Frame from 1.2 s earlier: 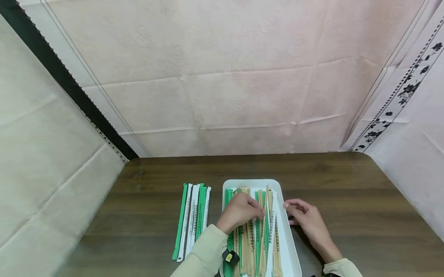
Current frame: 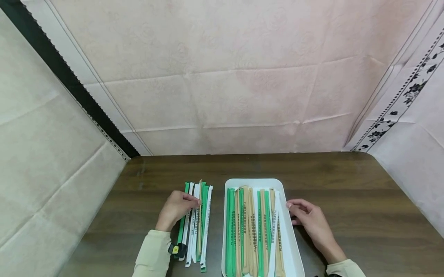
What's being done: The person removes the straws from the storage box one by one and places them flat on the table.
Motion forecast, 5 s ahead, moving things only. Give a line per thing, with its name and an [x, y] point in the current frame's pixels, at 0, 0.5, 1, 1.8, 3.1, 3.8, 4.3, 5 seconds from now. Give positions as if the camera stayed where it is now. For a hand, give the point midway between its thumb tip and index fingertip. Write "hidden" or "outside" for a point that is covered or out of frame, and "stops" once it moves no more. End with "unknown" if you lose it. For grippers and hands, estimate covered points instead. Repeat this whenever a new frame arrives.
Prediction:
white wrapped straw: [274, 235] [274, 235] [274, 235] [275, 236] [239, 214] [195, 217] [190, 216] [190, 216]
left hand: [197, 204] [203, 197] [248, 200] [274, 226] [238, 200] [195, 207] [189, 206] [234, 201]

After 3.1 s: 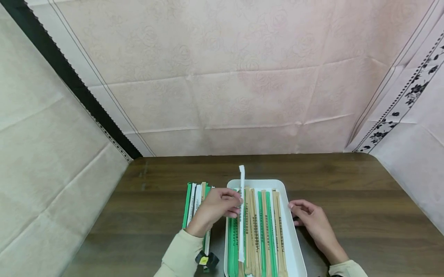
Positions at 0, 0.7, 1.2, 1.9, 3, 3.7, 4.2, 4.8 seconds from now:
white wrapped straw: [242, 214] [198, 217] [193, 216] stops
brown wrapped straw: [240, 233] [240, 233] [240, 233] [240, 233] [241, 235] [245, 231] [229, 222] [190, 218]
left hand: [241, 201] [198, 208] [191, 206] [236, 202] [243, 211] [242, 210] [226, 196] [188, 196]

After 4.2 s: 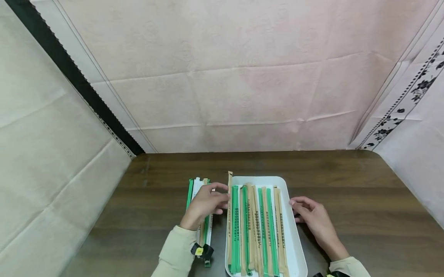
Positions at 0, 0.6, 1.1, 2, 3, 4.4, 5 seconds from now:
brown wrapped straw: [230, 219] [191, 214] [186, 215] stops
brown wrapped straw: [279, 230] [279, 230] [279, 230] [279, 230] [280, 230] [204, 208] [192, 216]
left hand: [228, 192] [190, 193] [186, 196] [236, 195] [276, 212] [203, 192] [192, 200]

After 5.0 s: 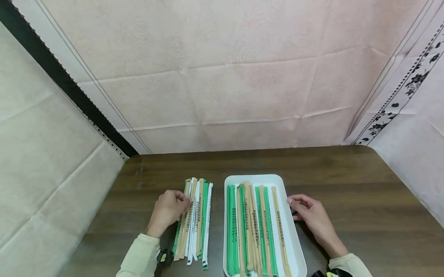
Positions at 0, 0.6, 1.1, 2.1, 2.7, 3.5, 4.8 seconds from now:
brown wrapped straw: [281, 230] [281, 230] [281, 230] [278, 229] [266, 225] [202, 217] [199, 214]
left hand: [188, 202] [238, 184] [270, 203] [275, 199] [261, 195] [201, 189] [255, 186]

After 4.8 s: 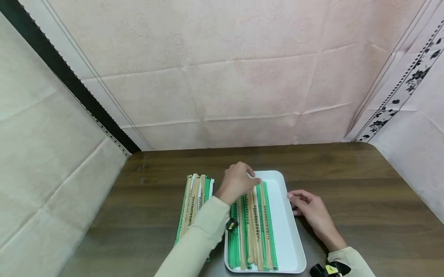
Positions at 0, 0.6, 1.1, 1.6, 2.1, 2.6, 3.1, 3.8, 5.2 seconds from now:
green wrapped straw: [269, 224] [267, 224] [265, 221] [241, 206] [208, 201] [197, 210] stops
brown wrapped straw: [266, 224] [266, 224] [266, 224] [266, 224] [266, 224] [266, 224] [266, 224] [266, 224] [256, 219]
left hand: [256, 182] [262, 193] [262, 193] [243, 176] [208, 174] [198, 184] [205, 176] [259, 182] [253, 186]

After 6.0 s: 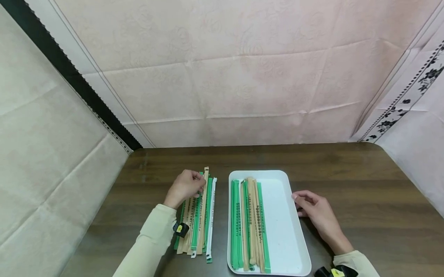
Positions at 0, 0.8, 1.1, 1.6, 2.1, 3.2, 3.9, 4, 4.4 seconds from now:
green wrapped straw: [263, 226] [263, 226] [263, 226] [263, 226] [266, 227] [238, 215] [203, 211] [200, 212] [197, 212]
left hand: [202, 182] [218, 175] [243, 175] [266, 195] [259, 189] [237, 175] [203, 178] [201, 180] [198, 181]

